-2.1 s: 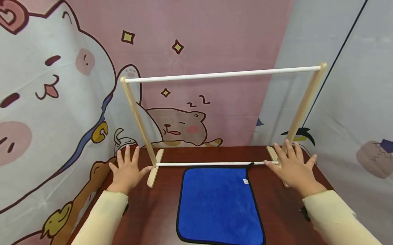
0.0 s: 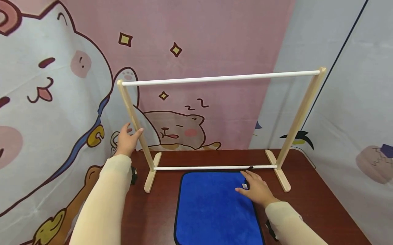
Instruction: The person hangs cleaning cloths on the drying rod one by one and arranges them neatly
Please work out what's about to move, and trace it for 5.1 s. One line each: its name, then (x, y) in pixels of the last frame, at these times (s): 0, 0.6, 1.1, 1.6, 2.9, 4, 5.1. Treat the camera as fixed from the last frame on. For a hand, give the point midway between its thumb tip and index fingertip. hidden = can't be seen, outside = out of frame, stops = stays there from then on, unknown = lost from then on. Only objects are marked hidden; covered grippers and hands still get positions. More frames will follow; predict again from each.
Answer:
blue cleaning cloth with black trim: (217, 207) (217, 207) (217, 207) (217, 207) (212, 207) (216, 177) (225, 107)
right hand: (243, 180) (237, 188) (234, 193) (234, 192) (233, 191) (225, 148) (242, 62)

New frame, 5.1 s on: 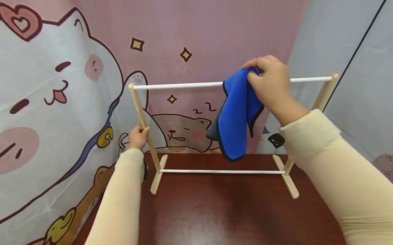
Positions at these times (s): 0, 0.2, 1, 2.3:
blue cleaning cloth with black trim: (236, 112) (237, 103) (234, 81) (234, 83)
left hand: (151, 126) (151, 126) (150, 125) (229, 115)
right hand: (253, 68) (255, 53) (257, 31) (262, 37)

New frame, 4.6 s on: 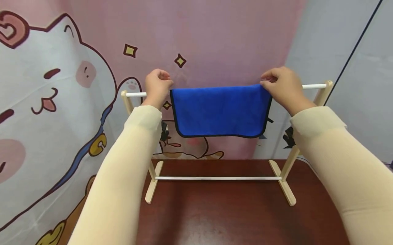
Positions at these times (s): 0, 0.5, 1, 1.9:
left hand: (174, 79) (174, 95) (181, 103) (181, 100)
right hand: (267, 79) (278, 90) (272, 99) (278, 92)

